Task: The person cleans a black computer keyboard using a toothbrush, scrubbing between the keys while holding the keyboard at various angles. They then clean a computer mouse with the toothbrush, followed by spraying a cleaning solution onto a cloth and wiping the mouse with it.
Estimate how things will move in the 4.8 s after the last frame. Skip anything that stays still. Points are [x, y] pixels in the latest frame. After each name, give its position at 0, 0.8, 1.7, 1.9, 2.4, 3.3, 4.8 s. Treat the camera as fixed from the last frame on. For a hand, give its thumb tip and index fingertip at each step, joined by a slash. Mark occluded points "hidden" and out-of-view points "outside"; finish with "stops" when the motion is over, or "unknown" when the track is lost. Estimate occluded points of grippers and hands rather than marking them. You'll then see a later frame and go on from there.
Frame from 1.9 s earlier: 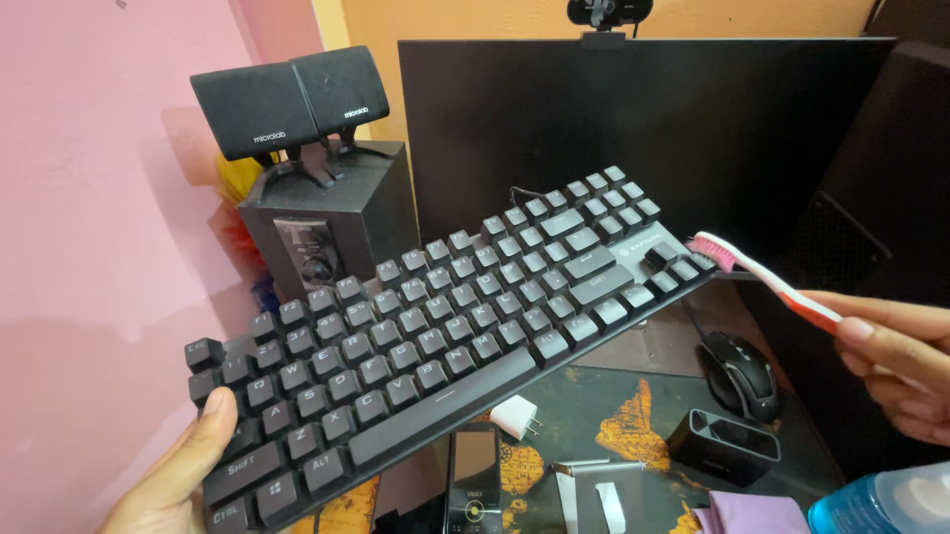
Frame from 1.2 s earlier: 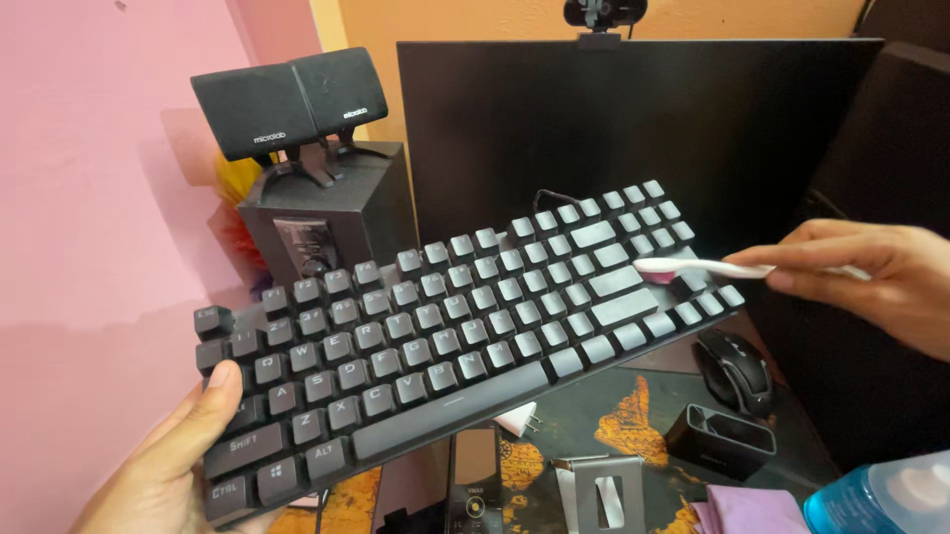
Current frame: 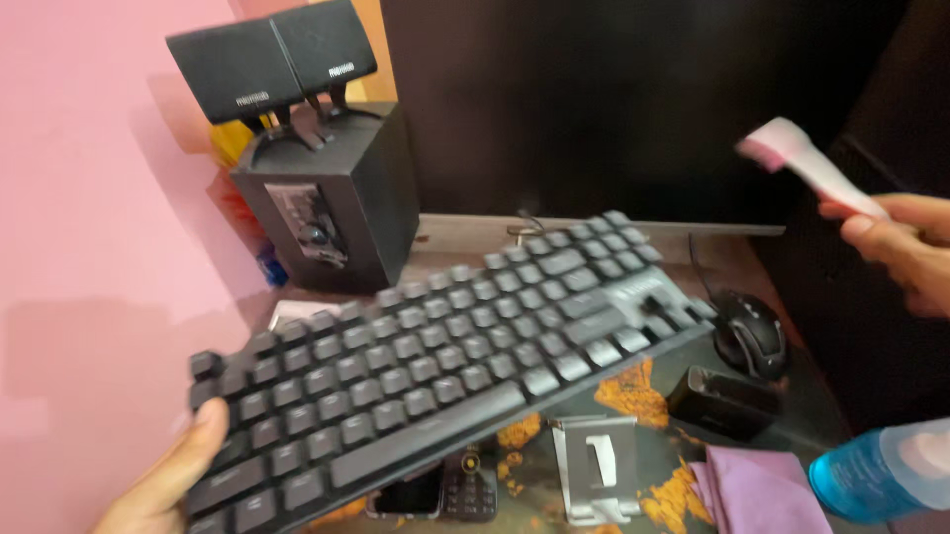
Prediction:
black keyboard: [442, 360] [579, 292] [556, 296] [554, 302] [549, 310] stops
red and white toothbrush: [834, 184] hidden [739, 265] [724, 269] [704, 293] [689, 302] [712, 420]
left hand: [214, 411]/[252, 391] [366, 270]/[395, 267] [440, 262]/[451, 287] [450, 269]/[453, 288] [455, 275]/[438, 286] [457, 274]/[433, 289] [470, 422]/[457, 406]
right hand: [848, 226]/[817, 210] [829, 322]/[827, 389] [717, 304]/[725, 328] [700, 309]/[704, 326] [685, 328]/[695, 336] [684, 319]/[696, 333] [730, 440]/[712, 446]

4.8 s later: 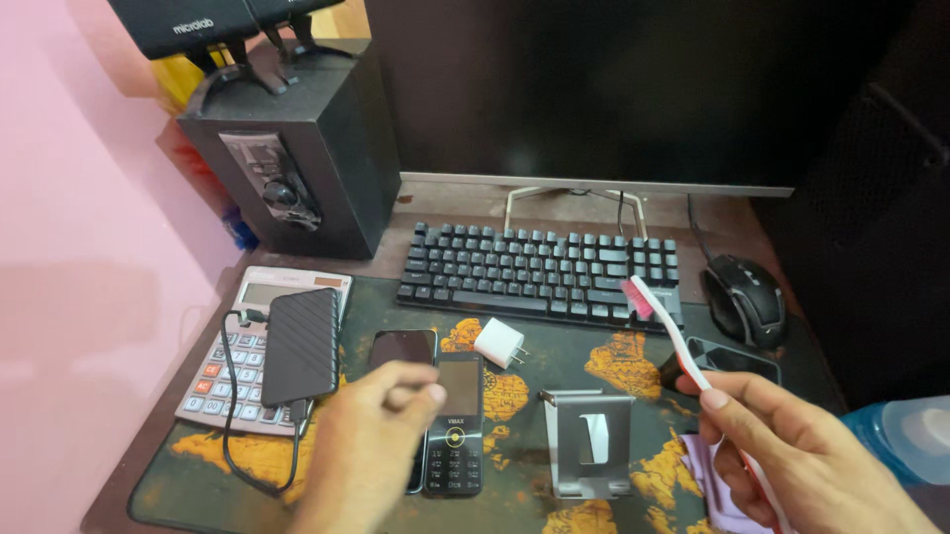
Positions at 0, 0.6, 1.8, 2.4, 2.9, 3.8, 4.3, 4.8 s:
red and white toothbrush: [701, 383] [765, 253] [710, 178] [769, 208] [744, 236] [761, 222] [755, 234] [775, 217]
black computer mouse: [744, 300] [735, 298] [666, 245] [677, 190] [635, 166] [655, 195] [653, 226] [662, 236]
left hand: [442, 385]/[430, 368] [579, 304]/[550, 257] [590, 132]/[687, 160] [589, 120]/[649, 120] [557, 122]/[612, 104] [574, 106]/[633, 116] [584, 108]/[638, 152] [542, 72]/[653, 177]
right hand: [718, 403]/[699, 408] [725, 293]/[767, 297] [719, 200]/[715, 191] [781, 230]/[759, 188] [758, 266]/[742, 219] [770, 259]/[736, 214] [762, 271]/[740, 228] [764, 254]/[743, 222]

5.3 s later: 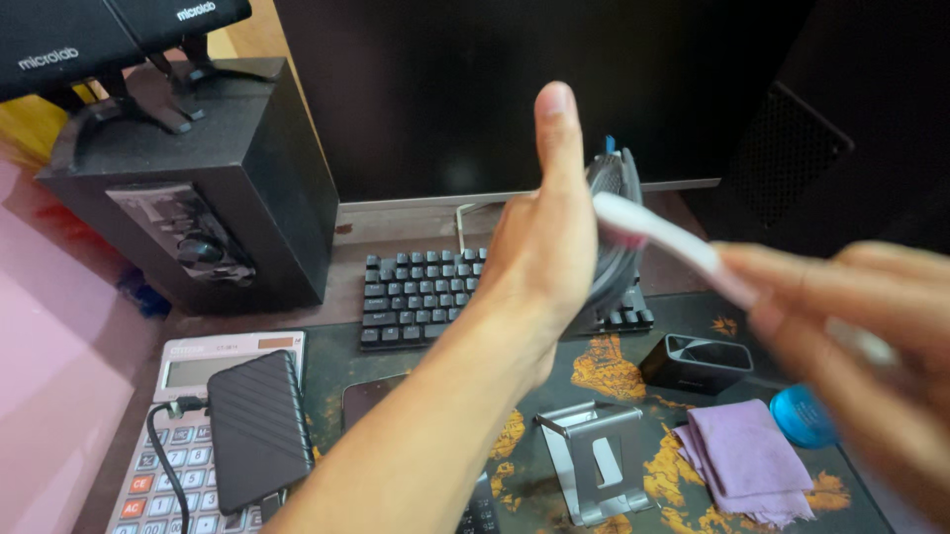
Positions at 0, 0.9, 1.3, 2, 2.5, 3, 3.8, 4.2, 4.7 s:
red and white toothbrush: [735, 285] [716, 246] [704, 308] [707, 301] [736, 289] [745, 248] [749, 252] [707, 316] [758, 248]
black computer mouse: [616, 245] [603, 256] [595, 238] [591, 238] [597, 227] [599, 269] [593, 238] [575, 213] [608, 246]
left hand: [550, 102]/[639, 239] [550, 170]/[651, 205] [533, 181]/[630, 200] [531, 193]/[619, 200] [537, 202]/[585, 184] [577, 181]/[664, 211] [538, 176]/[599, 182] [527, 156]/[621, 159] [540, 145]/[659, 176]
right hand: [763, 301]/[733, 254] [751, 290]/[713, 243] [744, 335]/[705, 289] [737, 329]/[700, 297] [778, 331]/[737, 296] [760, 283]/[730, 257] [772, 311]/[730, 265] [755, 337]/[726, 273] [788, 274]/[749, 251]

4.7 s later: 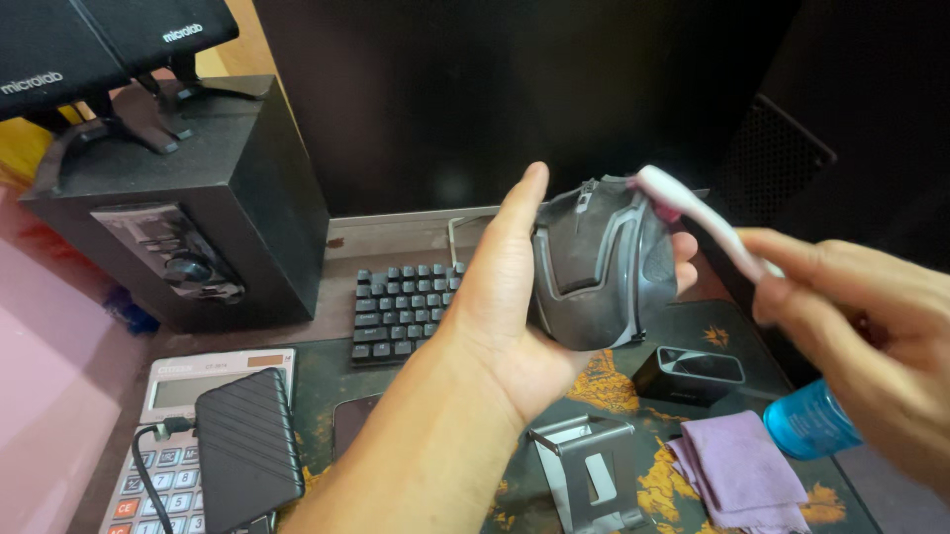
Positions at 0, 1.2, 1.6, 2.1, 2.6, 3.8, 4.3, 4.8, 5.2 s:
red and white toothbrush: [750, 264] [794, 332] outside outside outside [941, 495] stops
black computer mouse: [601, 264] [613, 274] [679, 313] [667, 327] [688, 313] [668, 308] stops
purple cloth: [738, 469] [738, 469] [738, 469] [738, 469] [738, 469] [780, 511] [810, 461] [606, 398] [627, 355]
clear plastic bottle cap: hidden hidden [909, 408] [909, 408] [909, 408] [909, 408] [909, 408] [906, 404] outside
left hand: [533, 165]/[651, 194] [610, 204]/[617, 224] [681, 265]/[695, 278] [676, 278]/[668, 265] [738, 301]/[703, 259] [794, 482]/[767, 461] [887, 433]/[817, 385] [586, 363]/[588, 351] [611, 322]/[600, 310]
right hand: [780, 289]/[742, 266] [795, 334]/[789, 327] outside outside outside [783, 503]/[773, 492] [861, 445]/[820, 428] [872, 414]/outside [913, 413]/[941, 411]

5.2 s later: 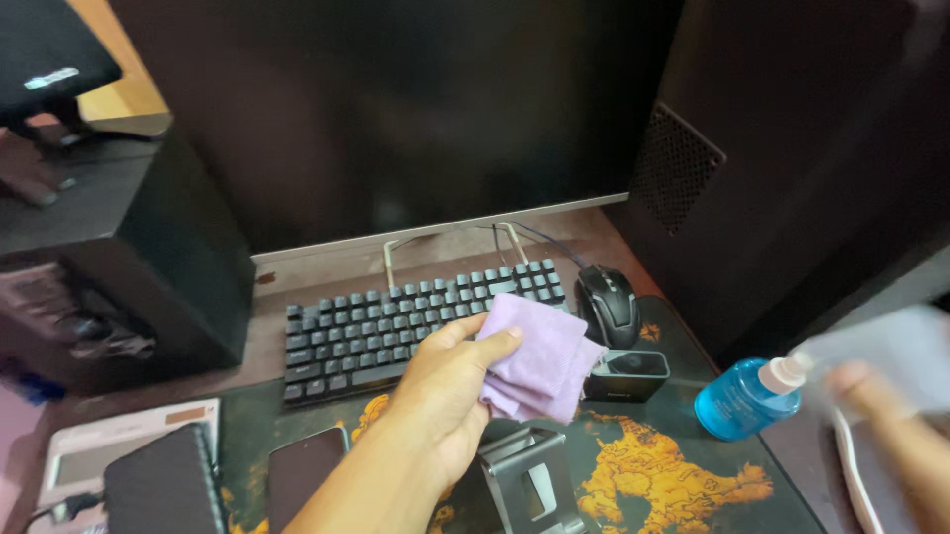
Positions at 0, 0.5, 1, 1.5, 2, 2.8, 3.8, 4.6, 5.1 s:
black computer mouse: [607, 304] [607, 304] [607, 304] [607, 304] [618, 301] [626, 301] [538, 302] [553, 281] [562, 276]
purple cloth: [537, 357] [571, 362] [564, 374] [499, 387] [433, 367] stops
blue spray bottle: [745, 398] [745, 398] [741, 385] [778, 337] [804, 399] [839, 351] [722, 366] [709, 326] [569, 323]
clear plastic bottle cap: [883, 360] [681, 454] stops
left hand: [515, 328]/[512, 316] [542, 321]/[535, 316] [530, 337]/[526, 325] [497, 362]/[481, 341] [643, 277]/[599, 257] [681, 264]/[664, 277] [420, 248]/[519, 251] [428, 214]/[534, 221] [448, 214]/[543, 213]
right hand: [814, 369]/[842, 363] [663, 466]/[730, 396] [707, 400]/[777, 341] [779, 323]/[893, 242] [800, 334]/[880, 268] [827, 297]/[843, 217] [735, 282]/[712, 207] [640, 304]/[685, 147] [583, 340]/[587, 199]

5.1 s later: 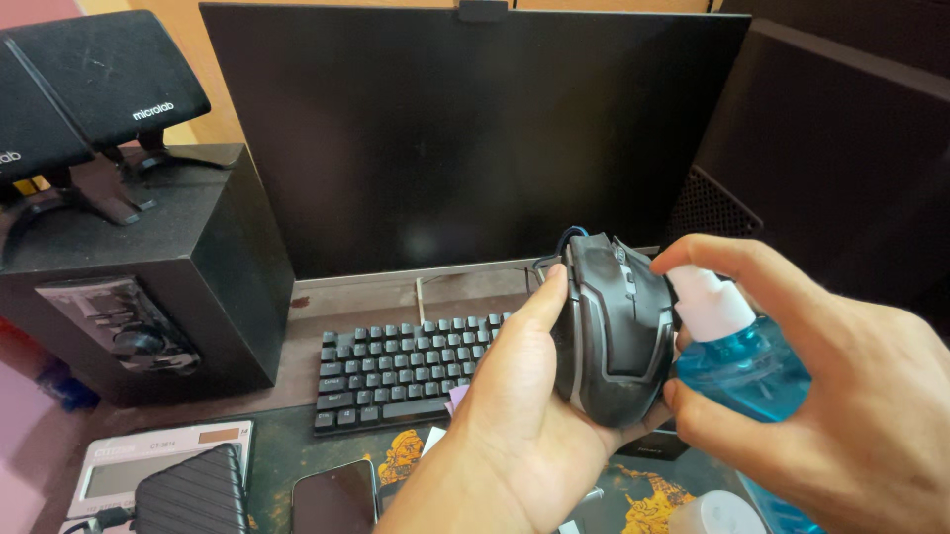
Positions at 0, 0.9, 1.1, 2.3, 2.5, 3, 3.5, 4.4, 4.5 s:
black computer mouse: [612, 329] [599, 319] [601, 314] [469, 343] [391, 302] [415, 351] [517, 332] [620, 337] [609, 345]
purple cloth: [457, 398] [457, 398] [457, 398] [457, 398] [457, 398] [513, 426] [658, 313] [668, 265] [670, 300]
blue spray bottle: hidden [727, 385] [734, 401] [721, 436] [693, 437] stops
left hand: [552, 270]/[636, 278] [538, 271]/[629, 280] [535, 271]/[618, 278] [438, 295]/[516, 314] [370, 272]/[433, 273] [378, 305]/[447, 323] [468, 279]/[537, 296] [562, 261]/[615, 254] [556, 281]/[610, 278]
right hand: [667, 394]/[671, 270] [666, 408]/[679, 275] [677, 422]/[683, 289] [709, 419]/[776, 380] [689, 390]/[703, 376] [516, 434]/[536, 423] [663, 294]/[681, 273] [621, 247]/[602, 228] [630, 292]/[608, 259]

